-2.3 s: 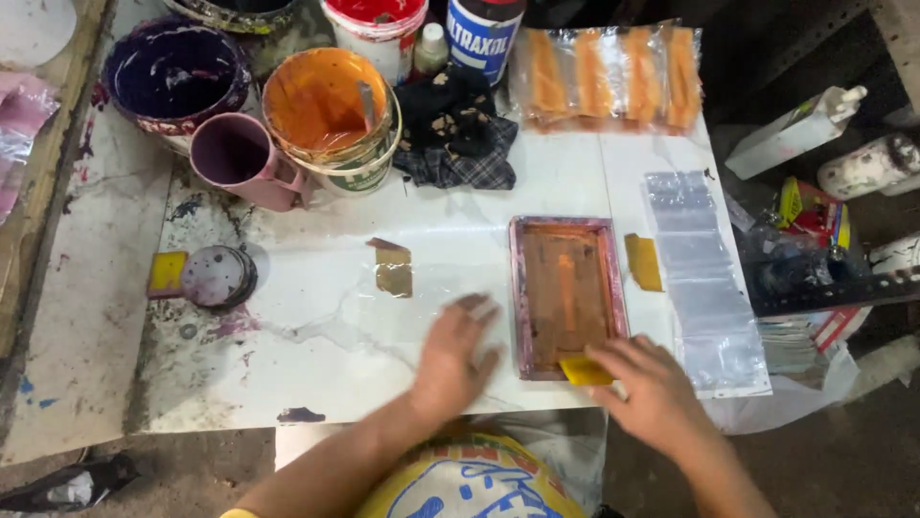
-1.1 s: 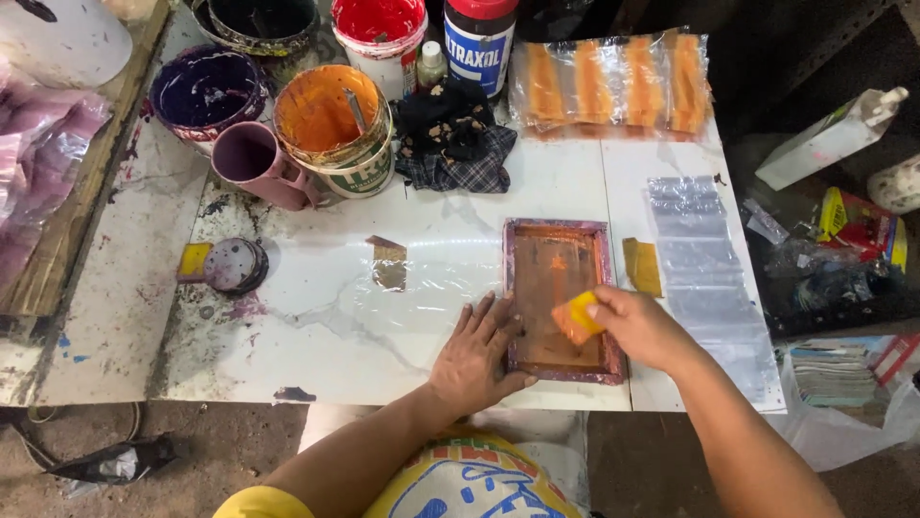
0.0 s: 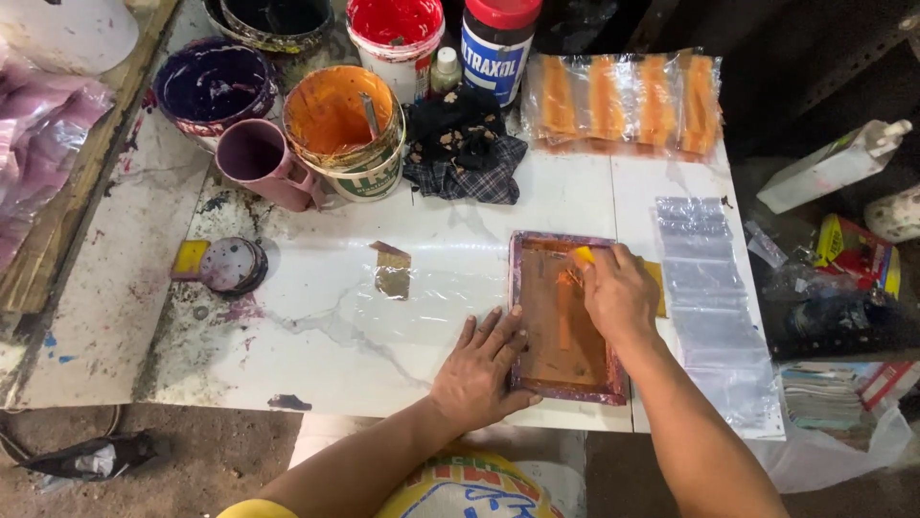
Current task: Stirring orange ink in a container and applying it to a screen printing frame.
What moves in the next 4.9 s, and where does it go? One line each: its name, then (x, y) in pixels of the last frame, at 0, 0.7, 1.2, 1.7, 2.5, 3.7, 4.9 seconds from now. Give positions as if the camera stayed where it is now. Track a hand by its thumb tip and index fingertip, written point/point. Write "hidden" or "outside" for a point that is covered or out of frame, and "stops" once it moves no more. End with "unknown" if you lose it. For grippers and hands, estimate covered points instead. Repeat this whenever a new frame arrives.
yellow squeegee: (582, 259) (576, 269) (535, 251) (533, 368) (541, 386) (550, 386) (593, 265)
left hand: (538, 398)/(524, 331) (545, 395)/(522, 331) (541, 400)/(517, 295) (544, 403)/(515, 298) (535, 398)/(517, 322) (533, 401)/(519, 318) (555, 383)/(524, 301)
right hand: (591, 264)/(593, 251) (587, 275)/(588, 271) (541, 253)/(542, 259) (548, 370)/(543, 377) (552, 385)/(544, 378) (562, 384)/(565, 388) (604, 276)/(607, 275)

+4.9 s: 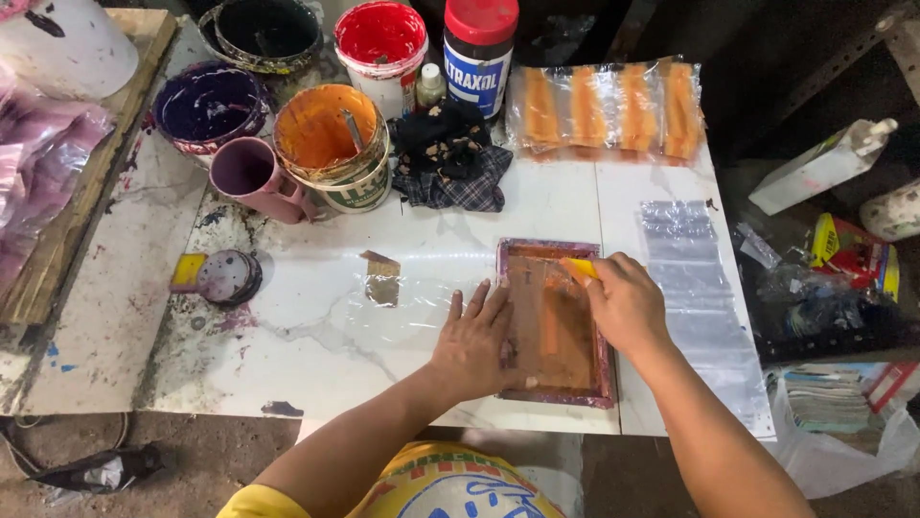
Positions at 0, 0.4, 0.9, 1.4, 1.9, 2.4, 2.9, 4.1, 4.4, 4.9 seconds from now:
yellow squeegee: (578, 269) (559, 263) (548, 299) (547, 297) (554, 288) (544, 352) (557, 262) (530, 276) (544, 369) (548, 276)
left hand: (540, 386)/(510, 306) (525, 396)/(509, 305) stops
right hand: (588, 279)/(592, 278) (567, 270)/(566, 267) (555, 305)/(554, 301) (555, 303)/(556, 303) (565, 298)/(563, 284) (563, 354)/(552, 353) (564, 266)/(565, 263) (539, 286)/(535, 282) (562, 381)/(556, 373) (557, 283)/(553, 277)

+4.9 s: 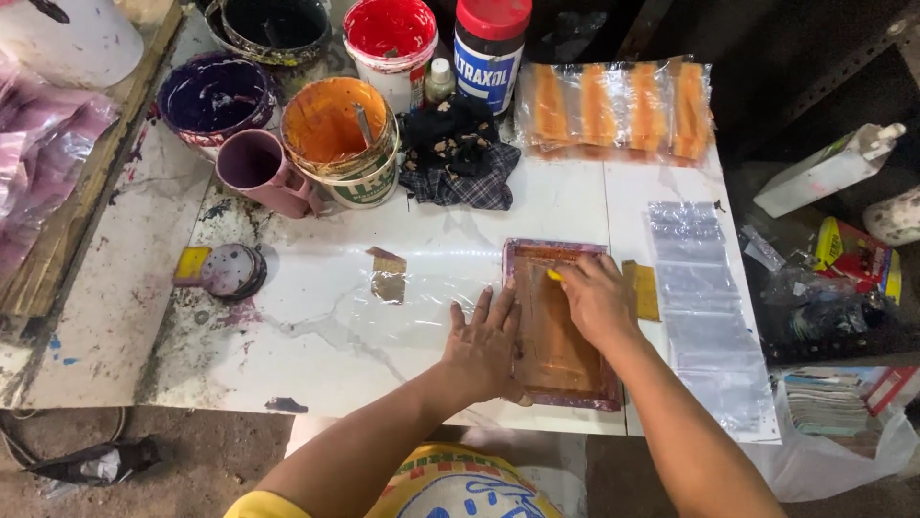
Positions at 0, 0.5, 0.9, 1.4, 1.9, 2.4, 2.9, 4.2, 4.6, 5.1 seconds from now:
yellow squeegee: (556, 275) (561, 317) (527, 263) (554, 384) (566, 278) (571, 267) (553, 350) (554, 281) (555, 373) (559, 294)
right hand: (565, 282)/(561, 276) (575, 331)/(567, 317) (535, 267)/(531, 266) (567, 386)/(568, 389) (561, 292)/(572, 285) (575, 279)/(579, 271) (572, 359)/(567, 356) (566, 286)/(558, 281) (589, 383)/(562, 367) (557, 302)/(565, 300)

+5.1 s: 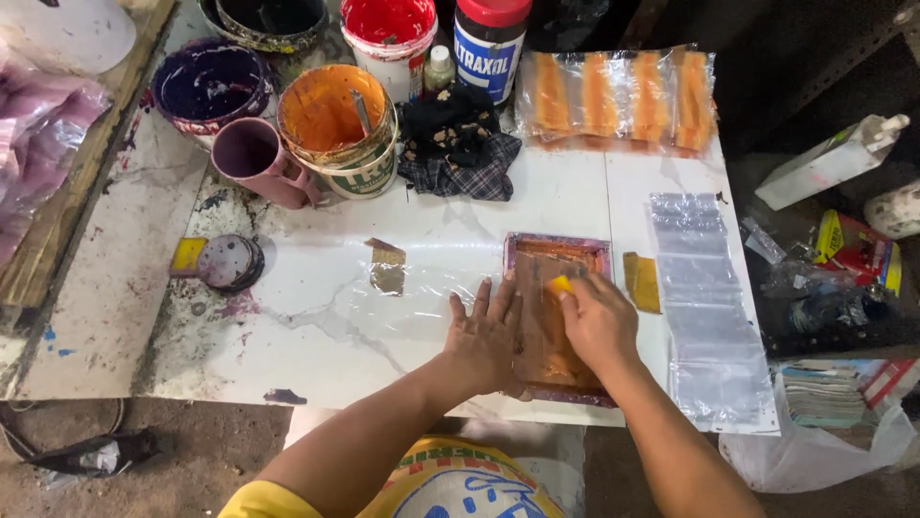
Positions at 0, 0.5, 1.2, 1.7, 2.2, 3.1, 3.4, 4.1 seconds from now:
yellow squeegee: (559, 286) (569, 258) (561, 365) (561, 287) (551, 250) (576, 306) (568, 277) (555, 266)
right hand: (558, 295)/(566, 292) (584, 262)/(576, 260) (584, 381)/(574, 377) (570, 297)/(571, 283) (562, 254)/(557, 252) (588, 316)/(581, 306) (570, 286)/(575, 274) (568, 274)/(558, 268)

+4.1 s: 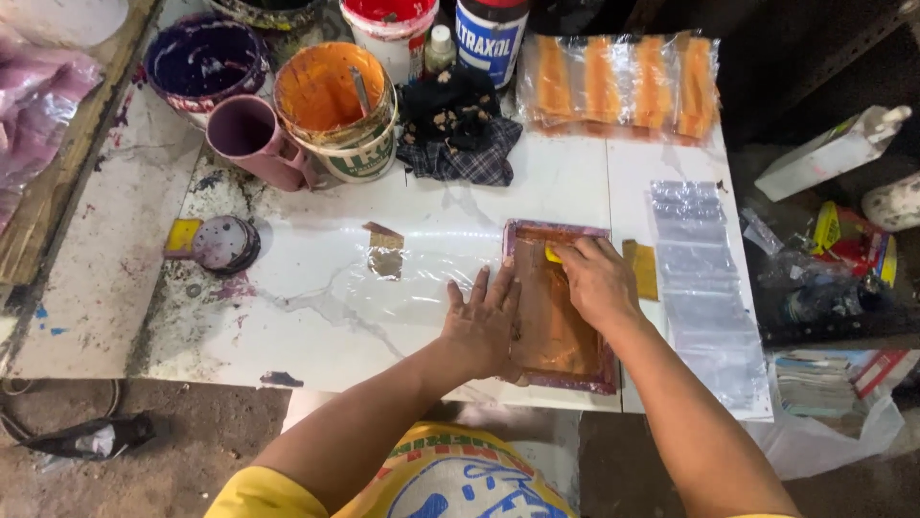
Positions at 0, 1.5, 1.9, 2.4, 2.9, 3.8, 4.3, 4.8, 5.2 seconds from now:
yellow squeegee: (553, 253) (554, 243) (548, 361) (560, 378) (564, 382) (564, 382) (620, 374) (619, 364) (500, 327)
pink screen printing frame: (559, 305) (559, 305) (559, 305) (559, 305) (556, 311) (559, 316) (618, 307) (648, 309) (535, 312)
left hand: (527, 380)/(516, 285) (528, 385)/(514, 288) (525, 388)/(516, 283) (525, 381)/(511, 279) (445, 325)/(417, 257) (484, 296)/(481, 241) (484, 297)/(481, 241) (485, 309)/(484, 252) (477, 369)/(478, 340)
right hand: (566, 261)/(556, 255) (564, 252)/(558, 244) (574, 368)/(550, 357) (580, 386)/(582, 352) (596, 364)/(620, 333) (602, 367)/(617, 335) (649, 371)/(663, 346) (676, 380)/(696, 358) (586, 375)/(600, 351)

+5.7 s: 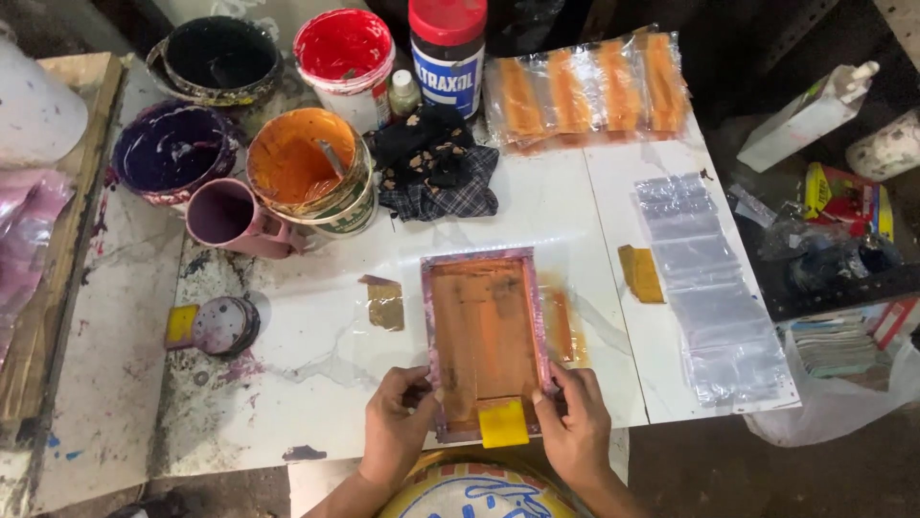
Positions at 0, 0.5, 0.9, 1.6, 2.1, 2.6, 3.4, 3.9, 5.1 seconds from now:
pink screen printing frame: (486, 344) (477, 340) (469, 339) (453, 331) (500, 331) (510, 331) stops
left hand: (437, 395)/(430, 375) (433, 386)/(426, 376) (422, 383)/(415, 370) (406, 381)/(401, 371) (450, 368)/(441, 358) (452, 371)/(453, 358) (444, 377)/(452, 353) (450, 371)/(451, 352) (458, 371)/(456, 350)
right hand: (538, 395)/(550, 366) (533, 398)/(542, 362) (582, 312)/(580, 288) (552, 331)/(549, 320) (557, 399)/(561, 364) (567, 391)/(569, 361) stops

